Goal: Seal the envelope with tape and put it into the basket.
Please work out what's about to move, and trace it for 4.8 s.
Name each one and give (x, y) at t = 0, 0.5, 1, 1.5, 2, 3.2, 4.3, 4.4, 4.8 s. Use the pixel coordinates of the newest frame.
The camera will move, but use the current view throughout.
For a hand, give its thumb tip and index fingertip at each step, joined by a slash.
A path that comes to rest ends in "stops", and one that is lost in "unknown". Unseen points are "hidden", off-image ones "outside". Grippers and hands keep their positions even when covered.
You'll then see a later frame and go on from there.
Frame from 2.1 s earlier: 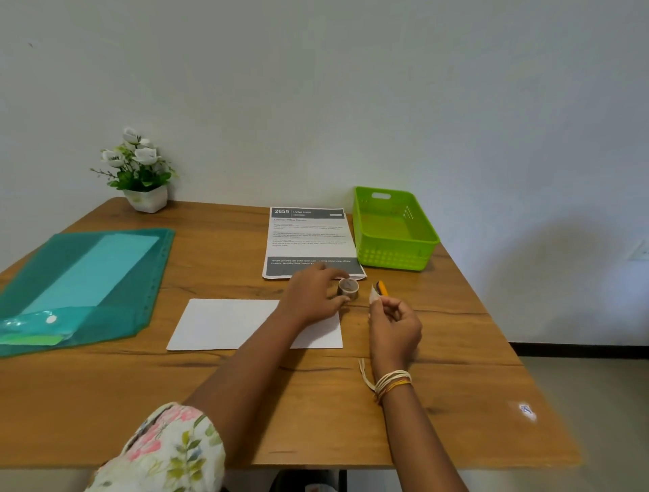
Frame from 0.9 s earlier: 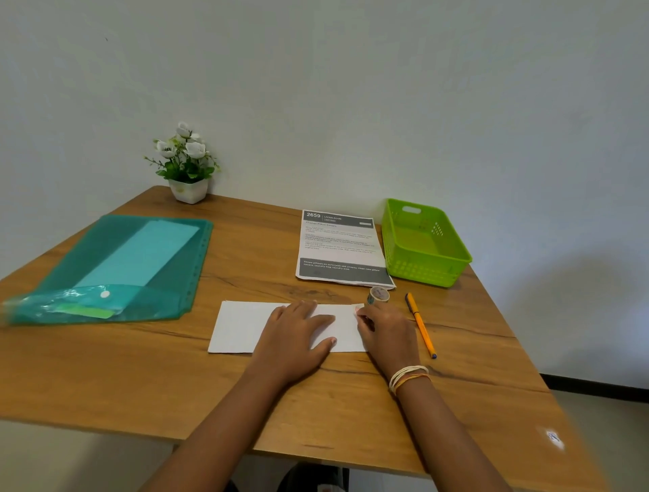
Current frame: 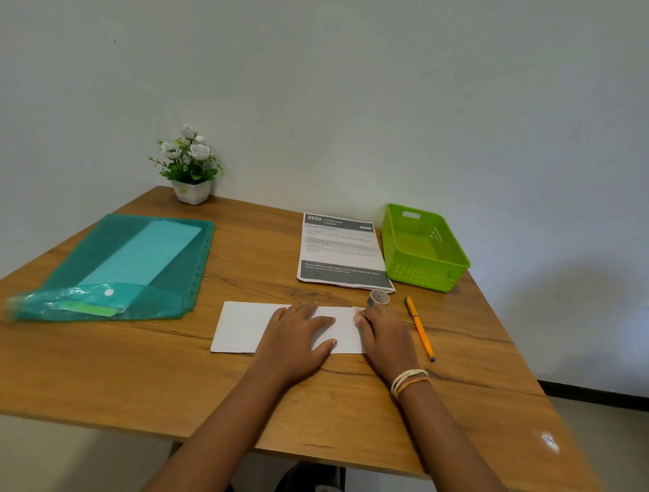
white envelope: (293, 328) (293, 328) (293, 328) (293, 328) (288, 329) (348, 279) (422, 237) (421, 240) (417, 241)
small piece of patterned tape: (358, 312) (358, 314) (357, 314) (357, 314) (356, 315) (322, 221) hidden hidden hidden
left hand: (335, 337)/(332, 312) (335, 337)/(332, 311) (334, 335)/(332, 310) (335, 336)/(332, 311) (330, 338)/(310, 304) (333, 258)/(328, 259) unknown
right hand: (360, 315)/(357, 315) (359, 313)/(360, 305) (341, 328)/(349, 304) (344, 331)/(353, 308) (356, 335)/(358, 318) (381, 302)/(369, 305) (430, 241)/(439, 240) (434, 241)/(440, 242) (422, 247)/(426, 243)

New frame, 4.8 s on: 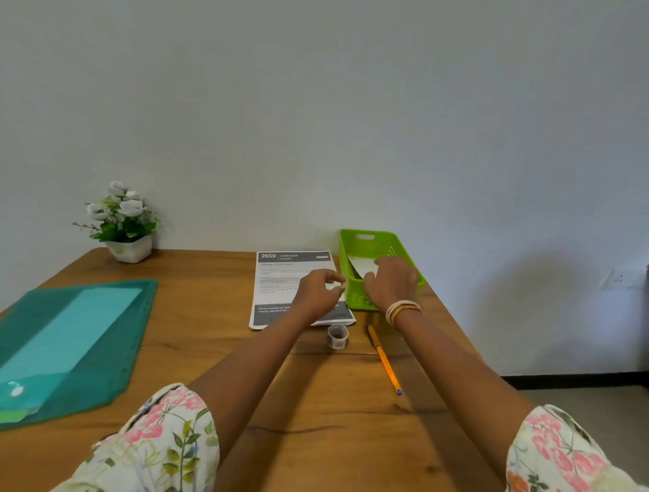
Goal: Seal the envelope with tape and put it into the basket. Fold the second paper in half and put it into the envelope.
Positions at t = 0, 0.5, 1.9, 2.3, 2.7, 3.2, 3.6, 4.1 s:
printed sheet with gray bands: (294, 286) (294, 286) (220, 353) (224, 401) (233, 413) (242, 410) (234, 405) (242, 409)
left hand: (342, 286)/(345, 281) (251, 335)/(253, 323) (152, 342)/(165, 331) (135, 377)/(139, 355) (170, 394)/(141, 392) (150, 397)/(137, 421) (144, 401)/(137, 417) (138, 392)/(173, 387)
right hand: (372, 273)/(377, 268) (284, 343)/(288, 326) (275, 387)/(266, 383) (316, 419)/(302, 427) (345, 407)/(323, 423) (198, 400)/(219, 365) (241, 399)/(262, 362) (263, 393)/(279, 357)

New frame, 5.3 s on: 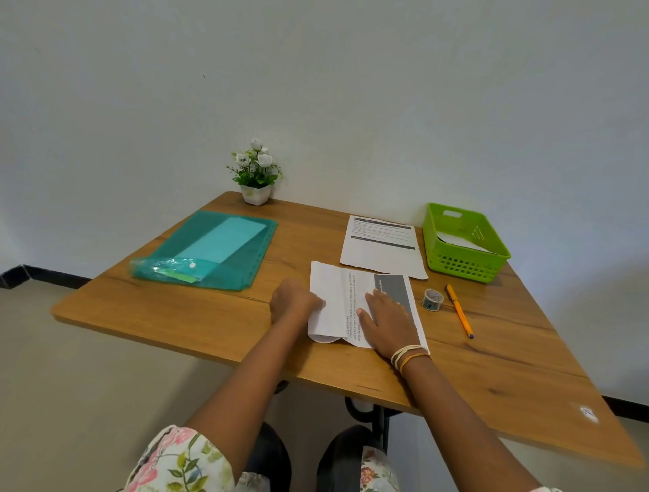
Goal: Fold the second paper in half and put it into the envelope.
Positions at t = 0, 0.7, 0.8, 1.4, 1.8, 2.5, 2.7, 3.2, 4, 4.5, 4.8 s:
printed sheet with gray bands: (360, 304) (374, 313) (376, 315) (368, 303) (369, 303) (361, 307) (352, 312) (351, 307) (347, 305) (351, 293) (348, 291)
left hand: (324, 300)/(304, 299) (352, 274)/(366, 286) (360, 288)/(370, 299) (331, 304)/(328, 287) (330, 305)/(325, 287) (342, 306)/(345, 281) (343, 307)/(345, 288) (338, 306)/(337, 286) (313, 304)/(305, 280) (301, 297)/(296, 274) (238, 288)/(228, 267)
right hand: (359, 309)/(367, 291) (364, 276)/(356, 286) (366, 298)/(365, 299) (365, 307)/(369, 295) (345, 325)/(356, 307) (393, 301)/(382, 293) (389, 308)/(375, 302) (339, 308)/(340, 288) (360, 314)/(366, 291) (341, 300)/(350, 278) (273, 294)/(277, 281)

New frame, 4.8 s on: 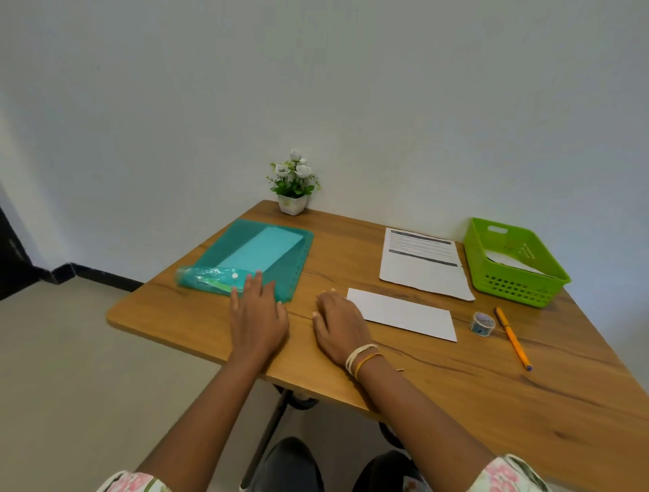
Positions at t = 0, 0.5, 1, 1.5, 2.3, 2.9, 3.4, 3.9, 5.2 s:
teal plastic folder: (253, 259) (260, 256) (288, 261) (295, 271) (297, 271) (294, 273) (296, 269) (296, 261) (275, 259)
white envelope with yellow flap strip: hidden hidden hidden (292, 261) (297, 259) (293, 262) (299, 264) (356, 232) (339, 283)
left hand: (280, 301)/(270, 279) (263, 294)/(256, 278) (255, 285)/(255, 270) (261, 303)/(258, 280) (261, 279)/(261, 284) (261, 278)/(261, 282) (265, 287)/(265, 289) (292, 289)/(289, 273) (295, 297)/(295, 284)
right hand: (315, 310)/(318, 295) (267, 280)/(281, 259) (315, 299)/(304, 289) (312, 305)/(314, 312) (300, 286)/(303, 282) (302, 289)/(303, 285) (310, 294)/(314, 294) (392, 197)/(400, 200) (351, 318)/(334, 320)

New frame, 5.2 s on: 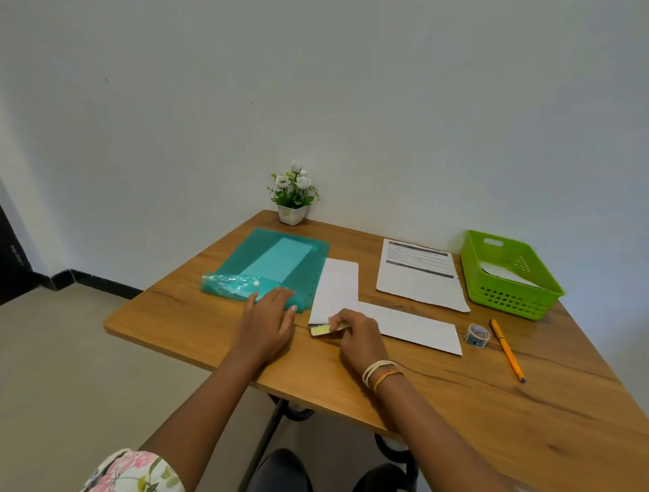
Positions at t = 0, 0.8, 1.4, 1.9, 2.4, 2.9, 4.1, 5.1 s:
printed sheet with gray bands: (408, 328) (414, 333) (422, 344) (422, 344) (422, 344) (422, 344) (408, 333) (389, 337)
white envelope with yellow flap strip: (336, 293) (341, 287) (348, 287) (346, 279) (340, 294) (338, 295) (337, 278) (329, 282)
left hand: (291, 306)/(293, 294) (341, 315)/(337, 304) (339, 312)/(345, 294) (329, 283)/(352, 296) (331, 287)/(354, 297) (345, 290)/(359, 298) (344, 269)/(358, 282) (328, 268)/(350, 287)
right hand: (347, 328)/(330, 329) (382, 327)/(393, 316) (348, 325)/(352, 309) (356, 314)/(352, 310) (340, 332)/(344, 312) (347, 318)/(347, 305) (404, 324)/(405, 321) (390, 347)/(386, 346)

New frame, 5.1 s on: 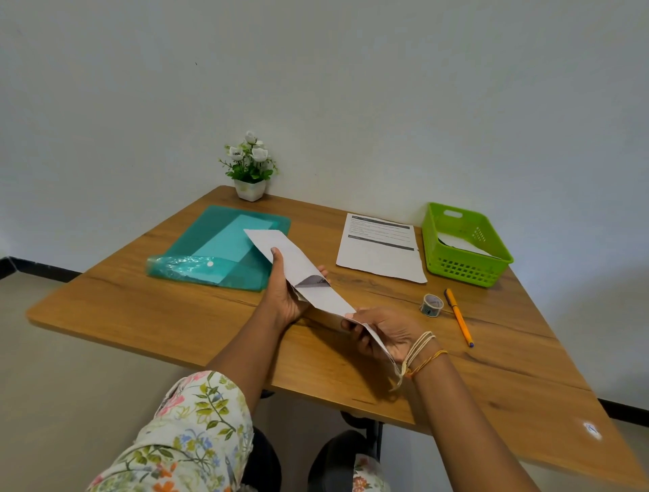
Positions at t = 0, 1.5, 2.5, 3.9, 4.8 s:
printed sheet with gray bands: (343, 311) (315, 297) hidden hidden hidden
white envelope with yellow flap strip: (285, 259) (290, 263) (306, 268) (336, 274) (335, 275)
left hand: (281, 244)/(308, 263) (284, 252)/(311, 268) (314, 271)/(317, 271) (339, 316)/(345, 299) (327, 316)/(329, 295)
right hand: (344, 322)/(342, 320) (324, 308)/(322, 294) (322, 316)/(324, 283) (348, 312)/(348, 299) (349, 305)/(359, 302)

